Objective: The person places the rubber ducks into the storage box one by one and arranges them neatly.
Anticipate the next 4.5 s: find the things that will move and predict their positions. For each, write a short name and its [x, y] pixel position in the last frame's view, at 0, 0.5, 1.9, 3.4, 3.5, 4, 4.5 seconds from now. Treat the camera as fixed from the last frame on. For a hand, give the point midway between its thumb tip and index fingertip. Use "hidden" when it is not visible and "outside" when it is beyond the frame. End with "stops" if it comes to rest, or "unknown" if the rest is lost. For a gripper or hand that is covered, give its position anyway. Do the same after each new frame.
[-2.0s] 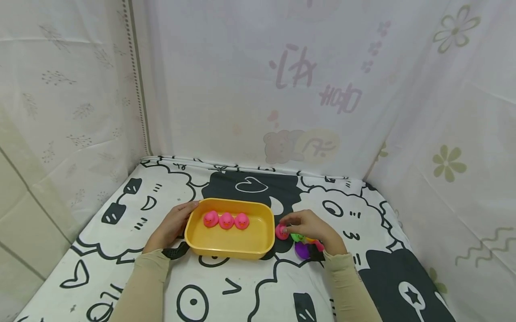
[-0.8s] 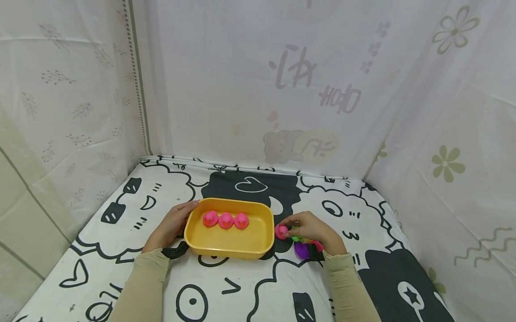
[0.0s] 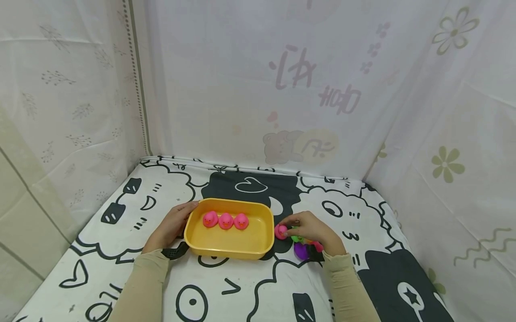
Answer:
pink rubber duck: [281, 232] [282, 231] [281, 223] [256, 226] stops
right hand: [275, 232] [275, 231] [275, 223] [248, 226] stops

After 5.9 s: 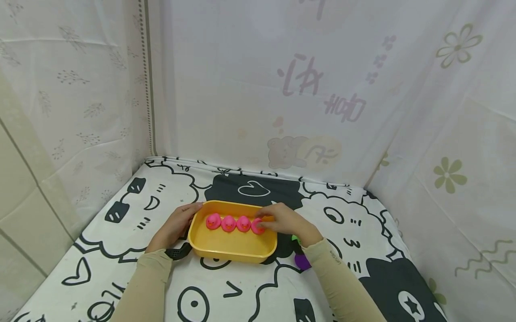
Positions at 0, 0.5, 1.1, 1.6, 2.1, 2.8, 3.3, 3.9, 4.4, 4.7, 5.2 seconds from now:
green rubber duck: [295, 238] [295, 238] [295, 238] [295, 238] [300, 239] [300, 238] [300, 239] [300, 238] [297, 235] [294, 227] [282, 220]
right hand: [250, 223] [258, 222] [273, 223] [289, 227] [292, 237] [293, 240] [294, 239] [294, 239] [293, 235] [289, 228] [275, 220]

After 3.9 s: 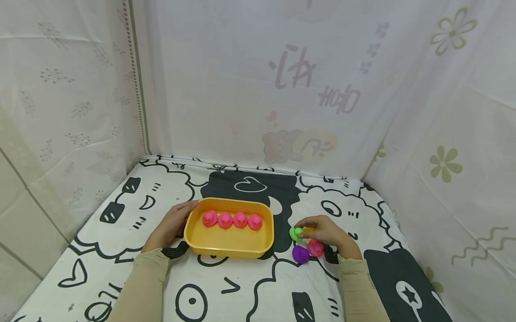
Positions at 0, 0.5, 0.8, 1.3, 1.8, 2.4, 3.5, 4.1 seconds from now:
green rubber duck: [296, 233] [293, 230] [290, 223] [277, 216] [251, 219] [222, 223] [206, 235] [207, 236]
right hand: [291, 234] [289, 230] [286, 223] [271, 216] [244, 219] [214, 223] [196, 235] [198, 236]

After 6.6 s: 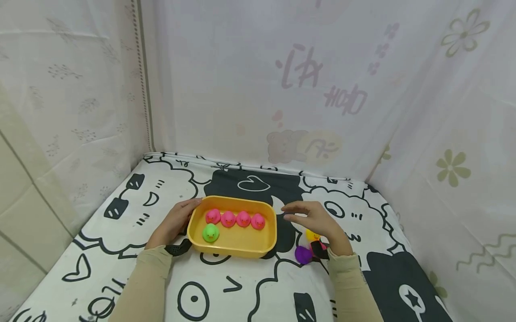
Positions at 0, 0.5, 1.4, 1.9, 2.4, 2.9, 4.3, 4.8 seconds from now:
yellow rubber duck: [312, 235] [312, 235] [313, 232] [313, 232] [313, 231] [313, 231] [302, 226] [291, 223]
right hand: [278, 216] [305, 226] [310, 233] [308, 233] [307, 232] [307, 230] [295, 225] [285, 222]

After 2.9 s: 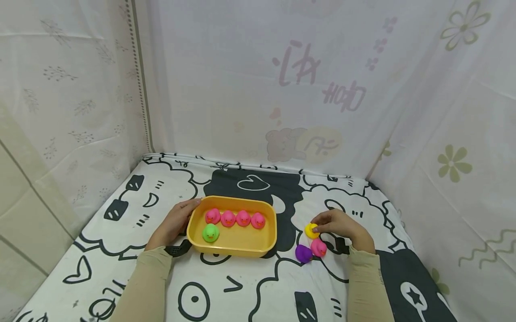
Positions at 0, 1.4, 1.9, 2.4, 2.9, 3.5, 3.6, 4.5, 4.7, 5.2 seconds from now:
yellow rubber duck: [312, 231] [301, 225] [290, 222] [282, 218] [264, 221] [240, 229] [239, 231] [229, 237] stops
right hand: [307, 229] [295, 224] [284, 221] [277, 219] [258, 220] [235, 228] [232, 230] [222, 237] stops

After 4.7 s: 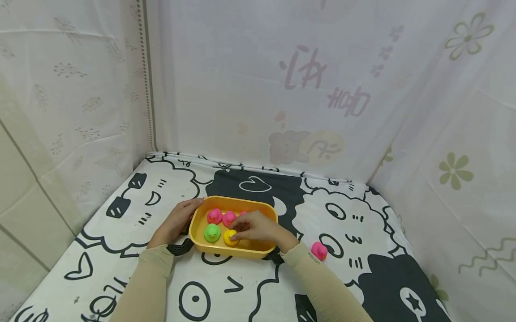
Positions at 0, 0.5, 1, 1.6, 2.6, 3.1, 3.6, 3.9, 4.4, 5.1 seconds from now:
right hand: [224, 238] [224, 237] [227, 233] [248, 223] [301, 233] [313, 248] [317, 250] [316, 251] [315, 250] [312, 242]

